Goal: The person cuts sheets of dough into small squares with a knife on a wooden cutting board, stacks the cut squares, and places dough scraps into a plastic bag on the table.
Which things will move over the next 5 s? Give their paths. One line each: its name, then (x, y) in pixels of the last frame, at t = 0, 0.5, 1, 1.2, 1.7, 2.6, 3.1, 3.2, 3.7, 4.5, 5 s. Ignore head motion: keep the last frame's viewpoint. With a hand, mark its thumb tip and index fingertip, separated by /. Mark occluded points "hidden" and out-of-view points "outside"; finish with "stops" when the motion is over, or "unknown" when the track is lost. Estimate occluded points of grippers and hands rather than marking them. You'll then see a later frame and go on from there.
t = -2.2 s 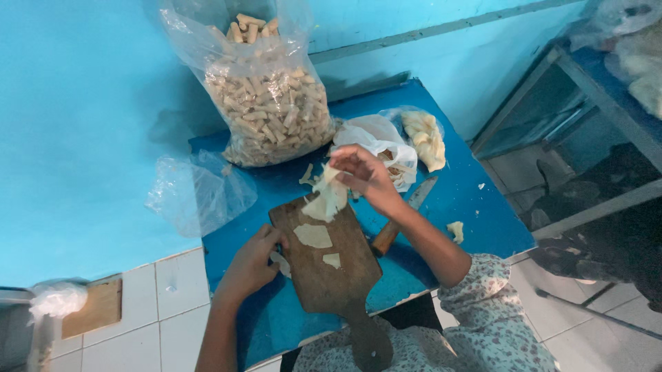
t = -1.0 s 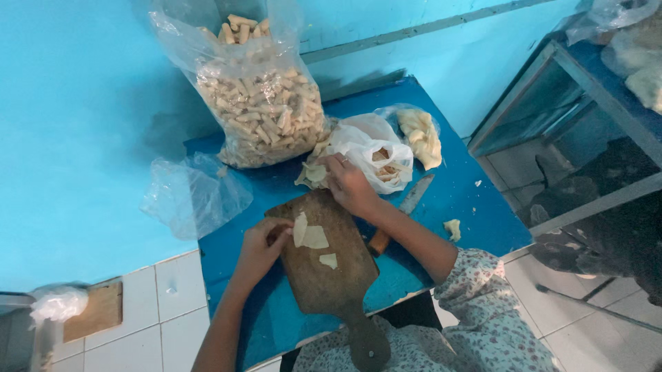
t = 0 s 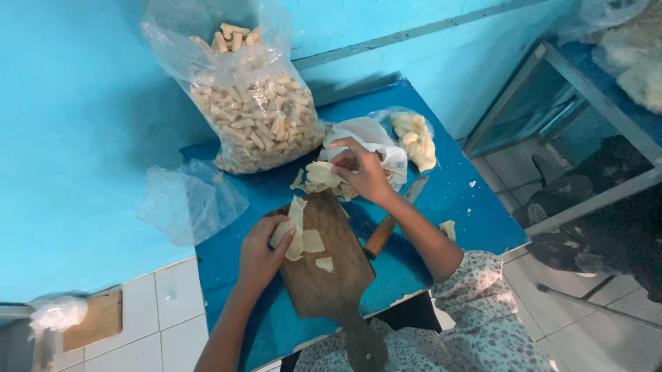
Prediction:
bunch of pale dough scraps: (319, 180) (302, 218) (305, 213) (306, 213) (307, 213) (305, 216) (319, 183) stops
left hand: (293, 231)/(286, 218) (289, 233)/(280, 220) (287, 231)/(280, 216) (288, 232)/(281, 218) (289, 232)/(282, 218) (304, 263)/(286, 214) (314, 201)/(303, 178) (321, 197)/(313, 172) (313, 277)/(310, 263) (323, 190)/(329, 163) (315, 187)/(323, 175)
right hand: (334, 170)/(333, 147) (322, 205)/(310, 187) (331, 176)/(328, 153) (330, 185)/(313, 164) (354, 182)/(335, 159) (340, 187)/(325, 165) (338, 179)/(322, 157) (339, 177)/(324, 155) (386, 196)/(394, 169) (571, 261)/(511, 214) (557, 269)/(513, 226)

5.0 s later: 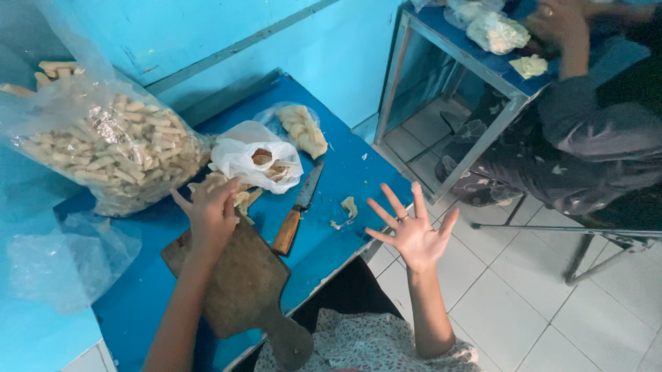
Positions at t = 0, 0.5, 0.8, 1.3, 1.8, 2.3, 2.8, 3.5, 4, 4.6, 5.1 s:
left hand: (233, 200)/(237, 186) (218, 207)/(197, 182) (131, 219)/(163, 153) (67, 228)/(138, 143) (22, 276)/(78, 144) (105, 322)/outside outside (149, 253)/(145, 183) (91, 297)/(164, 186) (38, 295)/(125, 165) (28, 295)/(122, 162)
right hand: (460, 209)/(414, 183) (462, 210)/(430, 182) (470, 213)/(425, 173) (466, 202)/(399, 158) (456, 141)/(375, 95) (453, 149)/(434, 10) (421, 199)/(423, 91) (302, 96)/(208, 166) (285, 109)/(170, 178) (248, 186)/(144, 157) (185, 235)/(136, 141)

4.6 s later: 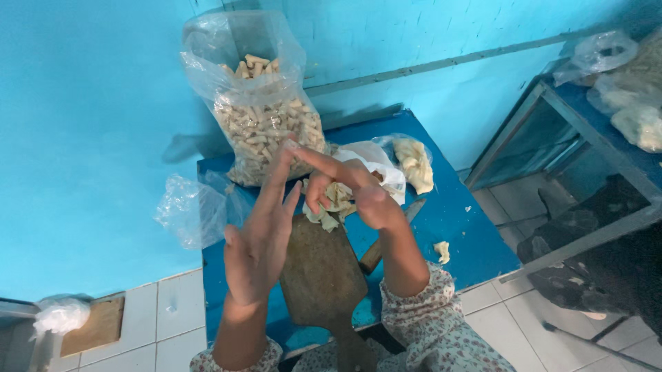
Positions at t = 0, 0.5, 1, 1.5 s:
left hand: (225, 227)/(286, 149) (219, 224)/(286, 146) (293, 223)/(281, 139) (326, 219)/(298, 147)
right hand: (385, 199)/(295, 147) (312, 221)/(300, 133) (329, 223)/(298, 140) (346, 215)/(304, 143)

